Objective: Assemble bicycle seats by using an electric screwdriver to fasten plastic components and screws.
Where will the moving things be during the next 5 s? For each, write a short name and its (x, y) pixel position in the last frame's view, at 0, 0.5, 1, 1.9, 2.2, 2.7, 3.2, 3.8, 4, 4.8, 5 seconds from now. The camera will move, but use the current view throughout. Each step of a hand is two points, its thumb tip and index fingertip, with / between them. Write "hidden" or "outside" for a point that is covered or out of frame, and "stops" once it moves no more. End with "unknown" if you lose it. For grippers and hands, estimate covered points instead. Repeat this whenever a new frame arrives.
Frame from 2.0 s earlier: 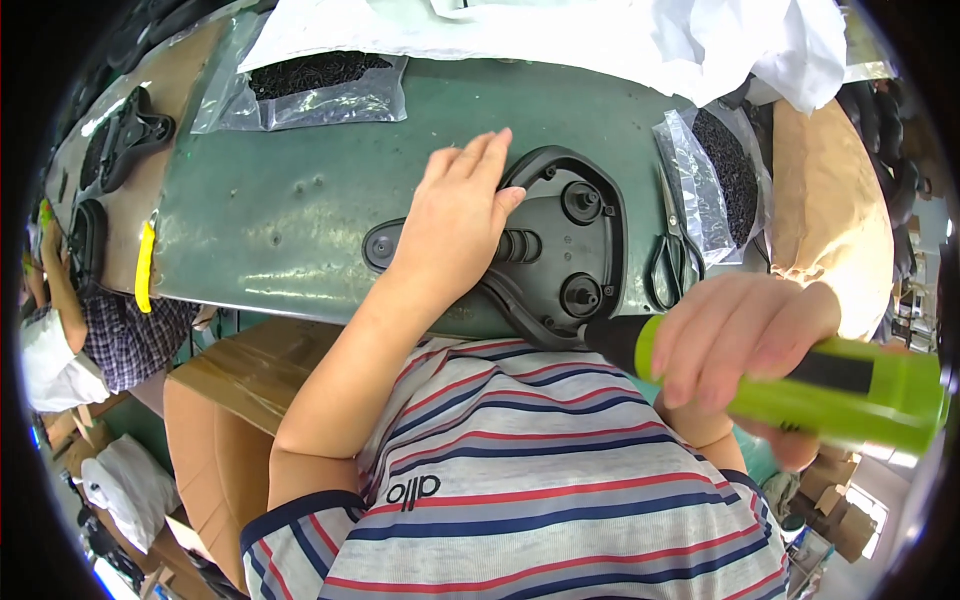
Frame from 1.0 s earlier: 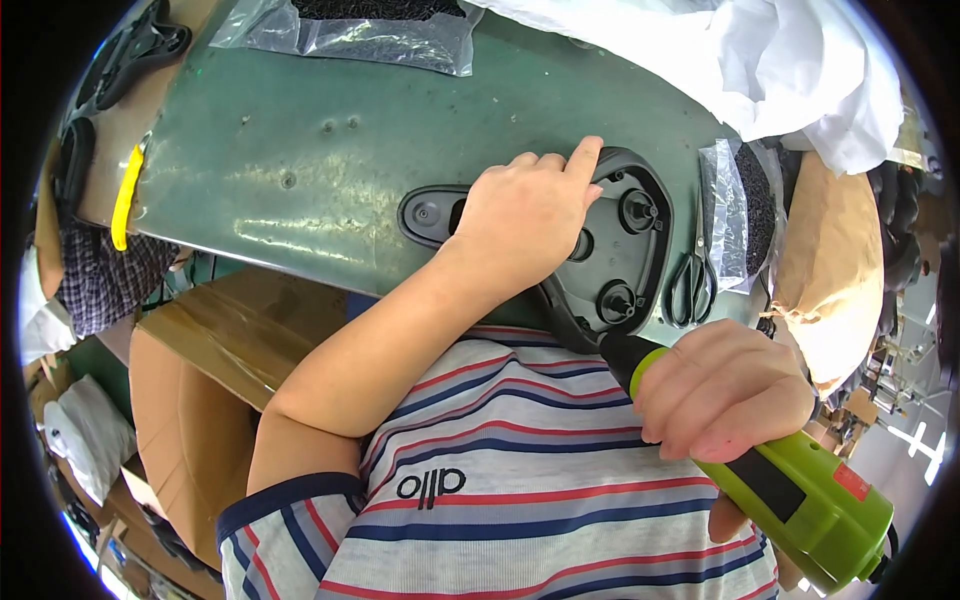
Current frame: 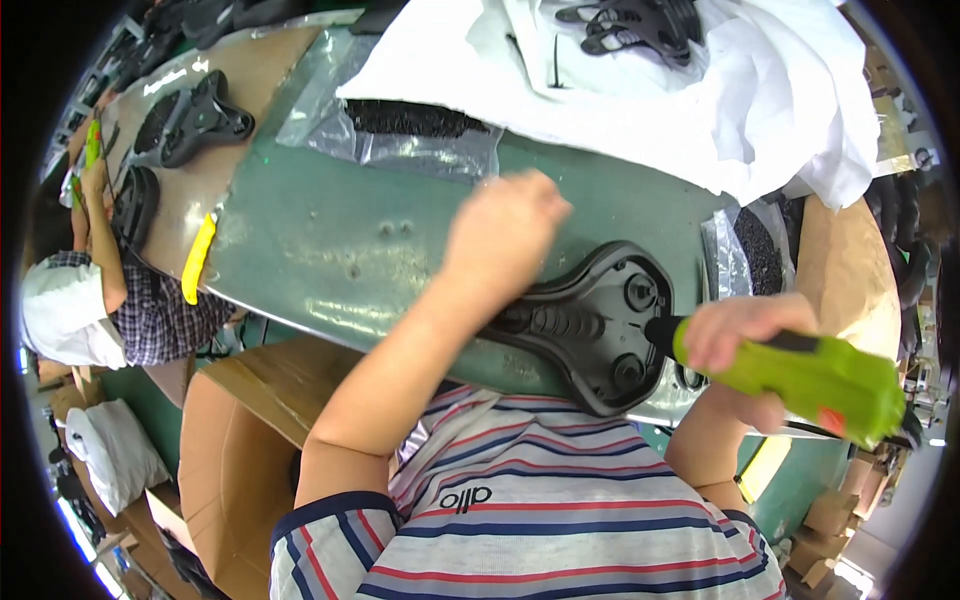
green electric screwdriver: (780, 367) (754, 336) (753, 327) (847, 329) (844, 343) (842, 312) (802, 278) (768, 211) (730, 212) (832, 477) (811, 508)
black bicycle saddle: (578, 322) (578, 322) (578, 322) (578, 322) (578, 322) (578, 322) (582, 325) (584, 333) (578, 333) (560, 314) (580, 293)
left hand: (552, 206)/(539, 183) (416, 131)/(407, 126) (397, 96)/(402, 98) (615, 335)/(613, 339) (602, 326)/(614, 333) (602, 282)/(606, 231) (586, 287)/(583, 240) (585, 293)/(581, 245) (581, 289)/(576, 250) (526, 309)/(498, 290) (547, 290)/(527, 265)
right hand: (758, 443)/(758, 343) (673, 367)/(724, 265) (680, 339)/(707, 280) (905, 367)/(888, 290) (894, 388)/(884, 305) (840, 377)/(840, 266) (736, 317)/(725, 227) (703, 269)/(674, 203) (660, 267)/(650, 209) (784, 512)/(806, 478) (779, 544)/(784, 521)

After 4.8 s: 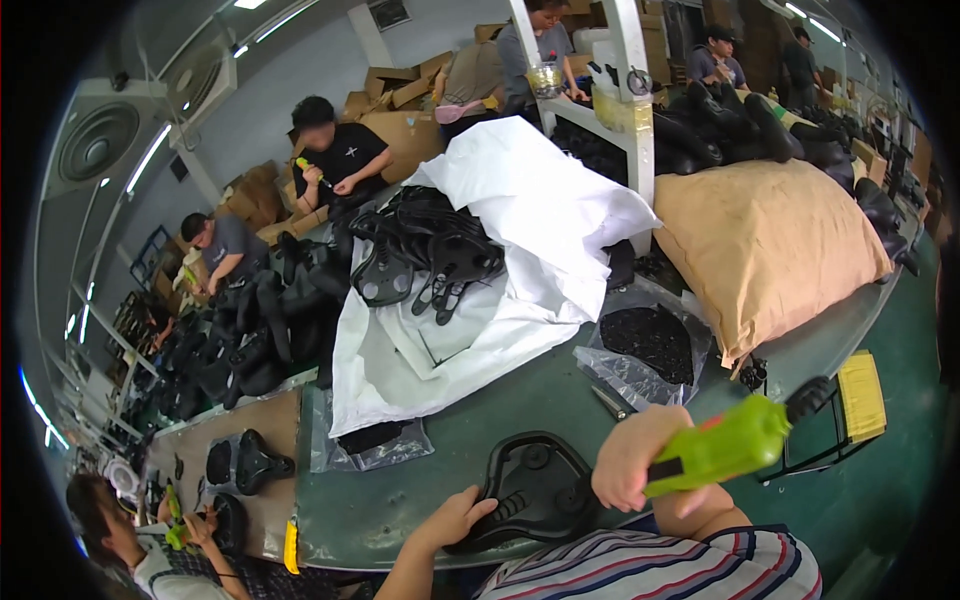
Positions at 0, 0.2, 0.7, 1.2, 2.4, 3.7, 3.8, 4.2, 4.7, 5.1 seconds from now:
green electric screwdriver: (713, 450) (754, 474) (749, 488) (691, 453) (563, 435) (565, 376) (565, 374) (580, 371) (586, 376) (589, 381)
black bicycle saddle: (528, 492) (527, 472) (750, 258) hidden hidden hidden hidden hidden hidden hidden
left hand: (495, 502)/(482, 500) (490, 486)/(485, 477) (699, 265)/(694, 263) (632, 300)/(638, 315) (387, 423)/(383, 424) (516, 475)/(506, 471) (517, 475)/(505, 471) (510, 469)/(510, 456) (332, 313)/(340, 295) (332, 299)/(335, 278)
right hand: (682, 514)/(637, 487) (741, 529)/(701, 517) (760, 539)/(697, 527) (666, 501)/(639, 478) (545, 478)/(534, 440) (598, 355)/(565, 342) (598, 356)/(566, 344) (600, 353)/(571, 347) (603, 350)/(579, 355) (604, 367)/(581, 375)

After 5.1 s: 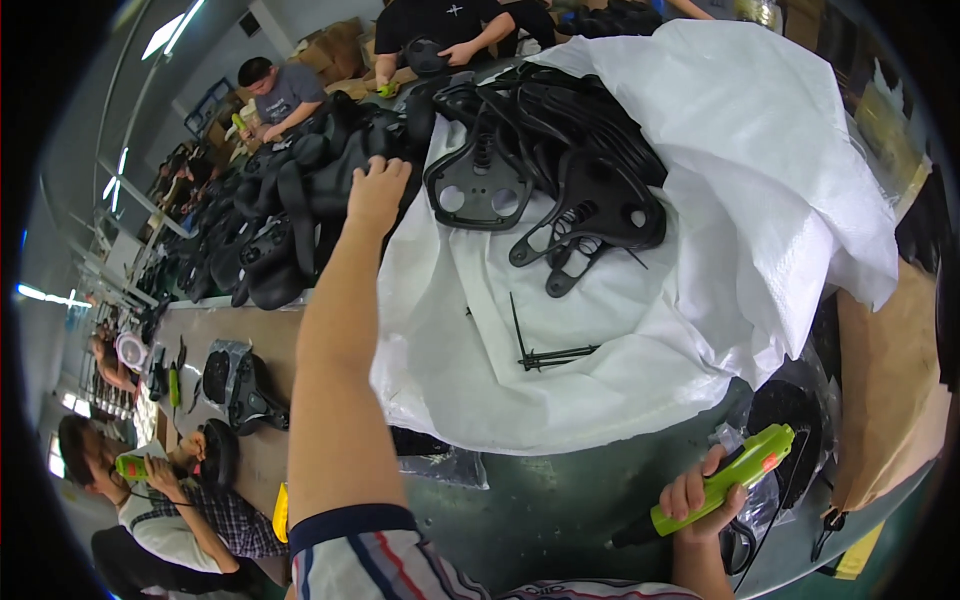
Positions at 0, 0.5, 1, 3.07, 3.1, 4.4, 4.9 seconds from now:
green electric screwdriver: (717, 486) (735, 501) (834, 554) (824, 587) (820, 587) outside outside
black bicycle saddle with green dot: (387, 150) (293, 279) (511, 554) (590, 582) (590, 582) (555, 580) (551, 577)
black plastic saddle base plate: hidden hidden hidden (600, 585) (600, 585) (563, 578) (565, 577)
small black screw: (599, 554) (597, 548) hidden (702, 545) (700, 546) (435, 591) hidden
left hand: (390, 198)/(400, 169) (268, 227)/(255, 204) (559, 516)/(579, 470) outside/(554, 582) outside/(563, 585) (500, 565)/(513, 545) (490, 558)/(511, 544)
right hand: (743, 483)/(710, 469) (776, 493)/(755, 467) (849, 567)/(861, 516) unknown

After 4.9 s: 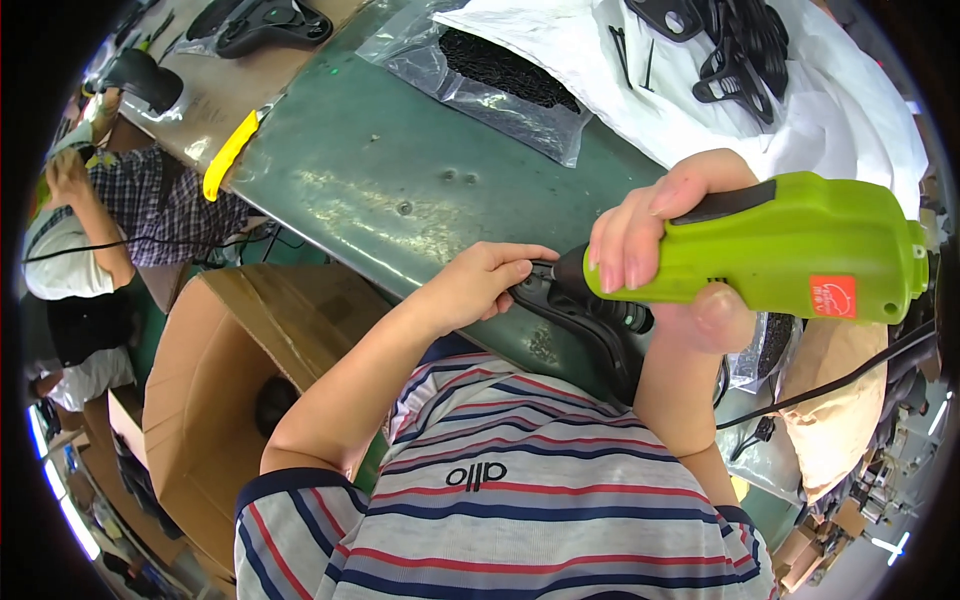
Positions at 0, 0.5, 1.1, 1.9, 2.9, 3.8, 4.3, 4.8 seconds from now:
green electric screwdriver: (750, 252) (712, 298) (667, 269) (807, 324) (818, 377) (823, 371) (826, 376) (819, 402)
black bicycle saddle with green dot: (593, 318) (569, 313) (569, 321) (636, 317) stops
black plastic saddle base plate: (618, 318) hidden hidden (648, 319) stops
left hand: (526, 267)/(551, 261) (529, 266)/(549, 259) (531, 261)/(549, 259) (581, 177)/(574, 181) (597, 60)/(599, 60) (509, 75)/(499, 70) (640, 155)/(640, 163) (699, 296)/(682, 323)
right hand: (705, 313)/(672, 179) (576, 376)/(571, 243) (545, 356)/(531, 232) (809, 384)/(817, 280) (808, 400)/(809, 340) (792, 389)/(799, 319) (800, 391)/(802, 326) (837, 449)/(852, 389)

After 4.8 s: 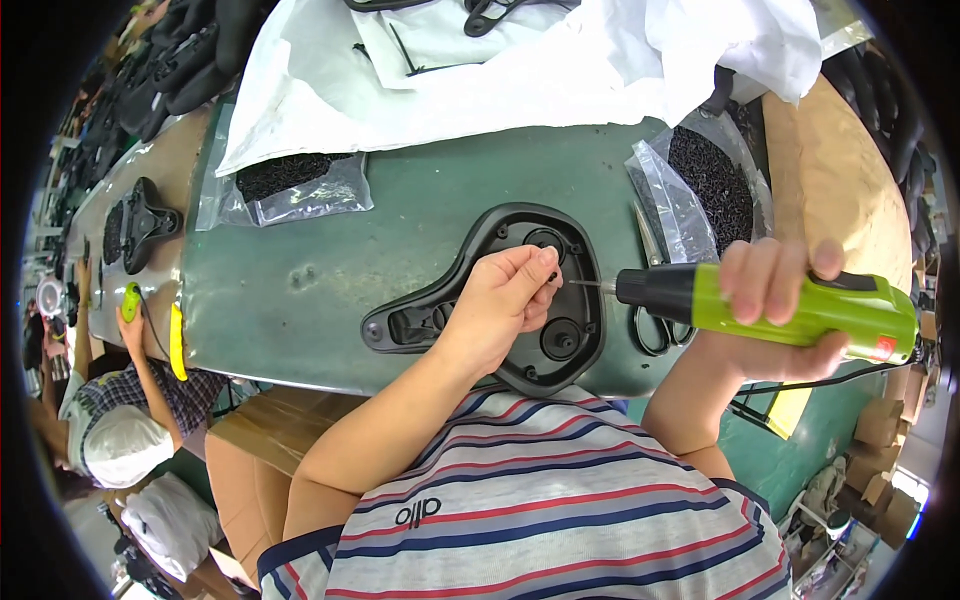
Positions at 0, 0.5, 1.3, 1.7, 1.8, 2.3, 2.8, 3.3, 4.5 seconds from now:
green electric screwdriver: (773, 303) (746, 294) (775, 278) (752, 275) (739, 279) (689, 204) (769, 281) (771, 271) (762, 405)
black bicycle saddle with green dot: (518, 307) (518, 307) (501, 294) (501, 296) (498, 295) (496, 296) (510, 294) stops
black plastic saddle base plate: (555, 312) (555, 312) (509, 268) (511, 267) (509, 266) (510, 271) (541, 317) stops
small black screw: (555, 276) (557, 270) (572, 237) hidden hidden hidden hidden hidden hidden
left hand: (550, 248)/(552, 285) (550, 247)/(556, 276) (544, 317)/(574, 269) (548, 319)/(569, 267) (548, 319)/(569, 266) (567, 310)/(577, 265) (562, 282)/(582, 257) (539, 267)/(553, 250) (324, 145)/(342, 146)
right hand: (837, 360)/(821, 258) (825, 347)/(805, 249) (747, 371)/(736, 227) (688, 359)/(665, 238) (668, 353)/(650, 238) (660, 278)/(631, 192) (835, 348)/(818, 235) (866, 307)/(835, 211) (693, 470)/(696, 374)

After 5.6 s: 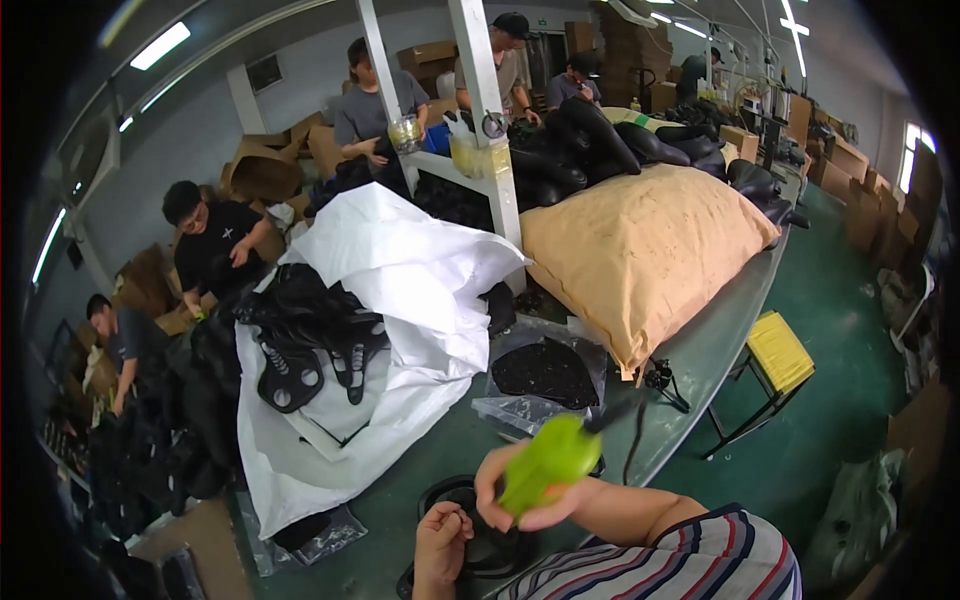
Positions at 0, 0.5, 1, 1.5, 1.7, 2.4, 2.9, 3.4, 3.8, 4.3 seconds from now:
green electric screwdriver: (547, 468) (569, 415) (578, 421) (609, 466) (559, 455) (468, 464) (399, 481) (371, 462) (421, 458) (475, 495)
black bicycle saddle with green dot: (473, 532) (473, 532) (473, 532) (473, 532) (473, 532) (473, 532) (463, 540) (462, 541) (440, 547) (440, 547)
black plastic saddle base plate: (483, 543) (483, 543) (483, 543) (483, 543) (483, 543) (483, 543) (447, 518) (451, 522) (436, 537) (436, 537)
small black screw: hidden hidden hidden hidden hidden hidden hidden hidden (457, 538) (468, 554)
left hand: (459, 515)/(458, 507) (470, 521)/(470, 506) (466, 517)/(467, 506) (476, 521)/(470, 514) (465, 516)/(462, 508) (438, 537)/(450, 526) (475, 526)/(486, 525) (499, 539)/(504, 535) (455, 542)/(448, 536) (465, 556)/(456, 552)
right hand: (521, 526)/(489, 497) (568, 432)/(526, 419) (573, 443)/(536, 424) (630, 483)/(581, 451) (620, 435)/(564, 415) (498, 469)/(439, 442) (410, 507)/(378, 469) (395, 496)/(372, 472) (426, 428)/(384, 420) (515, 480)/(460, 465)

